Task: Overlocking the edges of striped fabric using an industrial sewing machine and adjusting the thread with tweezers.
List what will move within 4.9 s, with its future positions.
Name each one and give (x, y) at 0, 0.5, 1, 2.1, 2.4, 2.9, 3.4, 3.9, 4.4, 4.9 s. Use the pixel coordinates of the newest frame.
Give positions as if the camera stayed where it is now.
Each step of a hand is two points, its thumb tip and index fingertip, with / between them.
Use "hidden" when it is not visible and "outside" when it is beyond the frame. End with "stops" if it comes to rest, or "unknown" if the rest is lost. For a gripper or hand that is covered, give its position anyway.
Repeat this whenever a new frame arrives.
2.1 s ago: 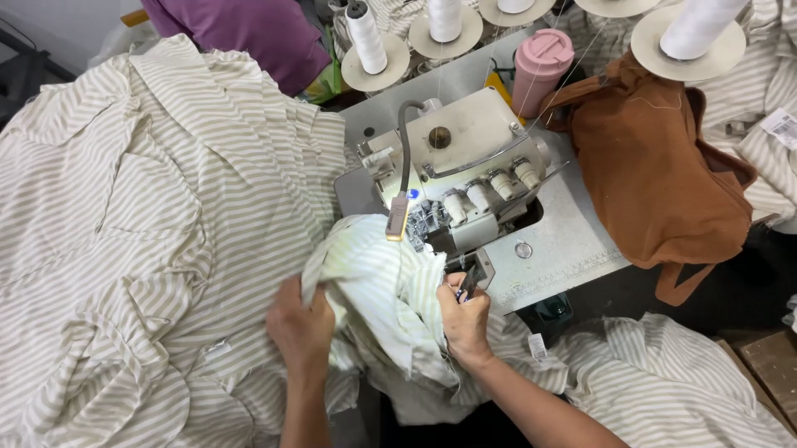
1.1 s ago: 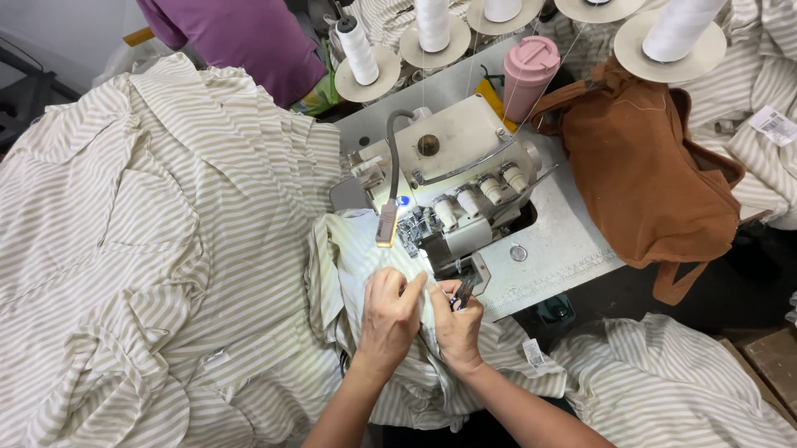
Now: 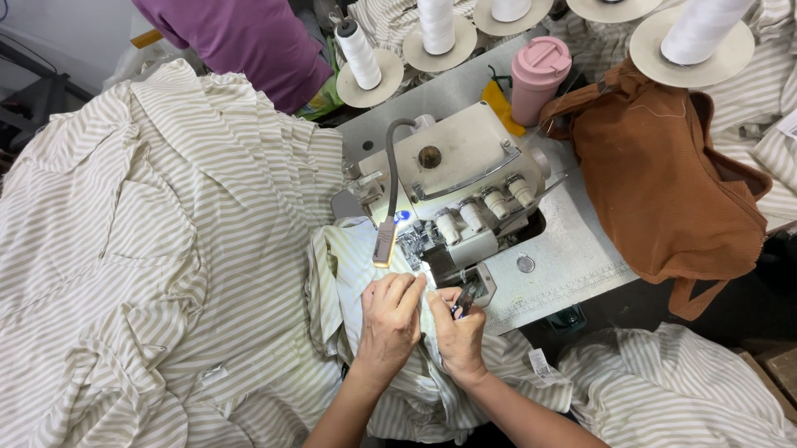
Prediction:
beige and white striped garment: (371, 319) (374, 320) (386, 314) (386, 319) (390, 321) (390, 321) (394, 327) (391, 329) (376, 342) (374, 341)
left hand: (414, 296)/(423, 276) (416, 294)/(410, 286) (415, 302)/(403, 277) (412, 288)/(411, 273) (413, 288)/(421, 287) (418, 301)/(419, 277) (382, 364)/(367, 355) (351, 336)/(342, 311) (428, 311)/(436, 298) (424, 308)/(433, 294)

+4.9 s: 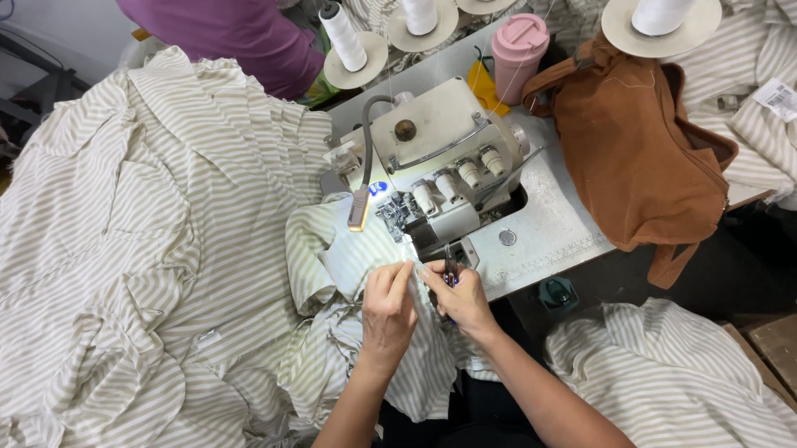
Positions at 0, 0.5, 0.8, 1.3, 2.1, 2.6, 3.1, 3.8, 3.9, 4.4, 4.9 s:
left hand: (403, 277)/(412, 263) (403, 277)/(408, 261) (408, 277)/(409, 259) (407, 277)/(411, 259) (401, 277)/(409, 261) (403, 264)/(404, 265) (408, 260)/(408, 262) (407, 268)/(409, 262) (410, 269)/(412, 264) (402, 264)/(408, 263) (403, 263)/(407, 263)
right hand: (423, 270)/(424, 269) (422, 278)/(423, 283) (422, 280)/(425, 285) (420, 270)/(417, 271) (419, 266)/(418, 278) (414, 261)/(414, 259) (423, 266)/(419, 274) (423, 280)/(414, 274) (421, 278)/(413, 274) (416, 272)/(407, 277) (411, 267)/(407, 266)

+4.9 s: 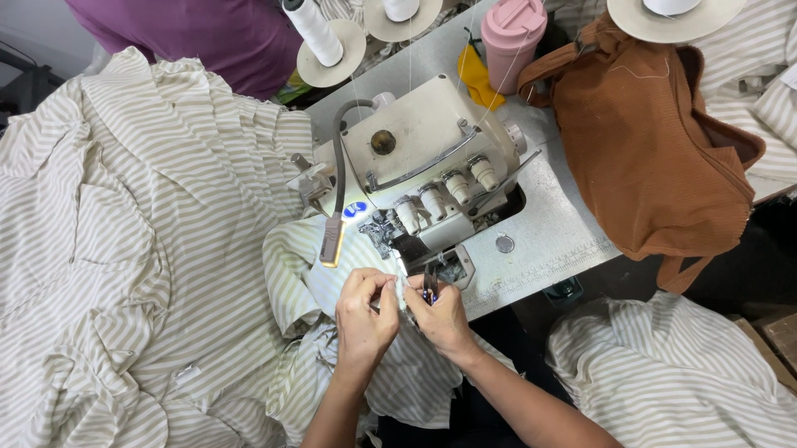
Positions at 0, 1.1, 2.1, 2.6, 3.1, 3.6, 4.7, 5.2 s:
beige and white striped garment: (340, 321) (334, 321) (329, 319) (330, 315) (329, 313) (329, 313) (330, 308) (331, 307)
left hand: (391, 282)/(394, 281) (390, 296)/(391, 278) (384, 286)/(384, 270) (390, 275)/(386, 260) stops
right hand: (401, 283)/(396, 281) (404, 294)/(405, 302) (402, 286)/(405, 297) (402, 279)/(418, 297) (401, 276)/(422, 299) (400, 276)/(421, 300) (404, 277)/(418, 300) (399, 273)/(413, 298)

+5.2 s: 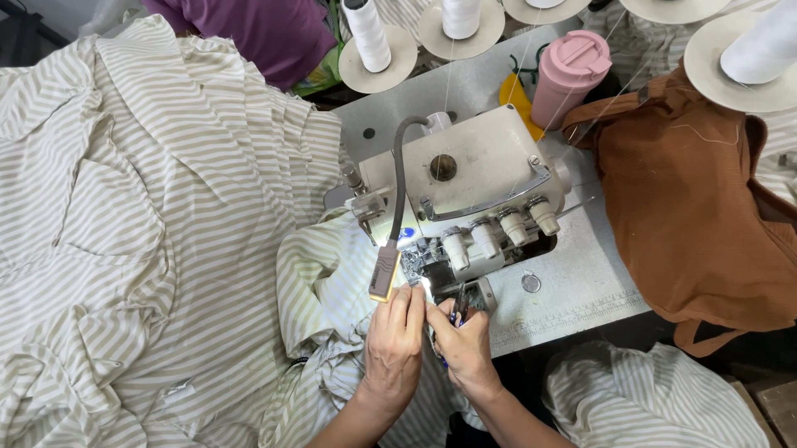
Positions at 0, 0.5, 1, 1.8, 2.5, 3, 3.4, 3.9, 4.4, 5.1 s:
beige and white striped garment: (351, 333) (351, 332) (351, 333) (348, 333) (349, 331) (349, 329) (349, 338) (351, 341) (358, 346) (358, 357)
blue-handled thread snips: (456, 317) (455, 316) (455, 316) (454, 314) (454, 314) (454, 312) (454, 318) (460, 340) (459, 356) (458, 375)
left hand: (422, 299)/(420, 285) (434, 302)/(418, 285) (423, 298)/(418, 283) (410, 302)/(417, 285) (416, 296)/(418, 282) (415, 302)/(417, 286) (402, 310)/(411, 302) (411, 321)/(410, 313) (444, 324)/(420, 332) (424, 336)/(409, 330)
right hand: (425, 303)/(440, 333) (426, 306)/(445, 330) (425, 301)/(448, 329) (422, 301)/(447, 330) (424, 300)/(448, 329) (423, 297)/(451, 327) (427, 308)/(443, 335) (425, 335)/(434, 328) (427, 348)/(444, 368) (423, 366)/(427, 379)

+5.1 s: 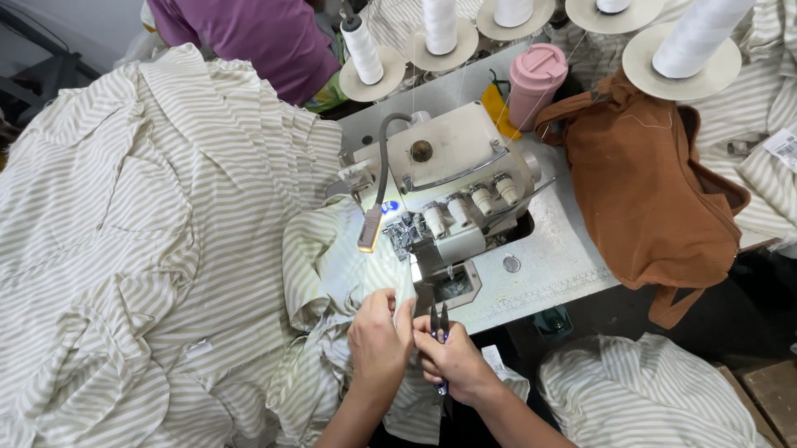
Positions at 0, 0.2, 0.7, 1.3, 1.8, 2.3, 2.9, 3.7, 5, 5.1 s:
blue-handled thread snips: (440, 337) (448, 327) (421, 324) hidden hidden (452, 323) (445, 296) (443, 298) (435, 332) (435, 332)
left hand: (409, 302)/(396, 298) (393, 303)/(393, 293) (383, 295)/(386, 293) (409, 298)/(411, 298) (411, 291)/(409, 299) (413, 300)/(409, 303) (410, 301)/(408, 304) (405, 299)/(401, 307) (411, 315)/(413, 292) (416, 316)/(416, 303)
right hand: (409, 330)/(412, 341) (417, 321)/(410, 319) (397, 316)/(401, 328) (396, 313)/(401, 324) (407, 312)/(408, 315) (423, 315)/(418, 310) (416, 285)/(416, 301) (415, 282)/(420, 304) (417, 292)/(430, 330) (416, 294)/(427, 328)

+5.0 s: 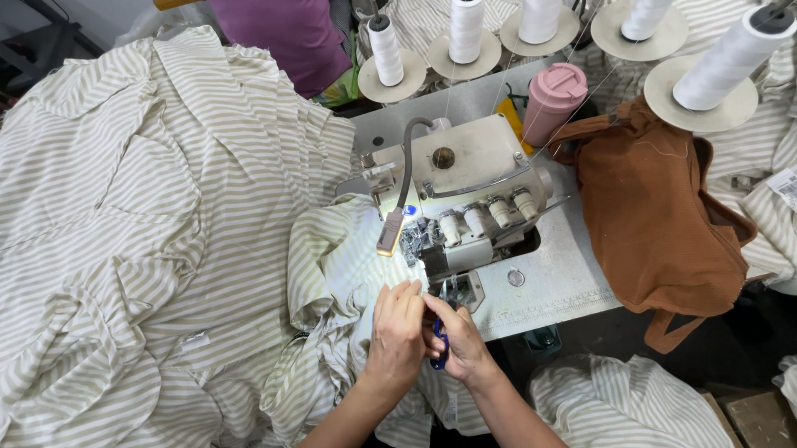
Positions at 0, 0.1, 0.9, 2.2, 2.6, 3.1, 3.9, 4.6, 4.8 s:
beige and white striped garment: (359, 321) (359, 319) (358, 320) (368, 324) (347, 327) (342, 328) (357, 338) (385, 332) (383, 330)
blue-handled thread snips: (440, 336) (440, 336) (437, 336) (445, 304) (399, 272) (394, 263) (498, 291) (507, 303) (507, 303)
left hand: (416, 317)/(421, 294) (422, 319)/(423, 305) (420, 306)/(422, 301) (362, 267)/(362, 251) (353, 281)/(356, 279) (352, 293)/(354, 296) (359, 294)/(355, 283) (352, 248)/(343, 246) (341, 246)/(334, 240)
right hand: (424, 294)/(435, 333) (423, 296)/(432, 331) (423, 291)/(431, 320) (442, 309)/(446, 273) (395, 284)/(401, 257) (394, 271)/(393, 256) (490, 291)/(503, 276) (421, 296)/(416, 295) (423, 309)/(418, 310)

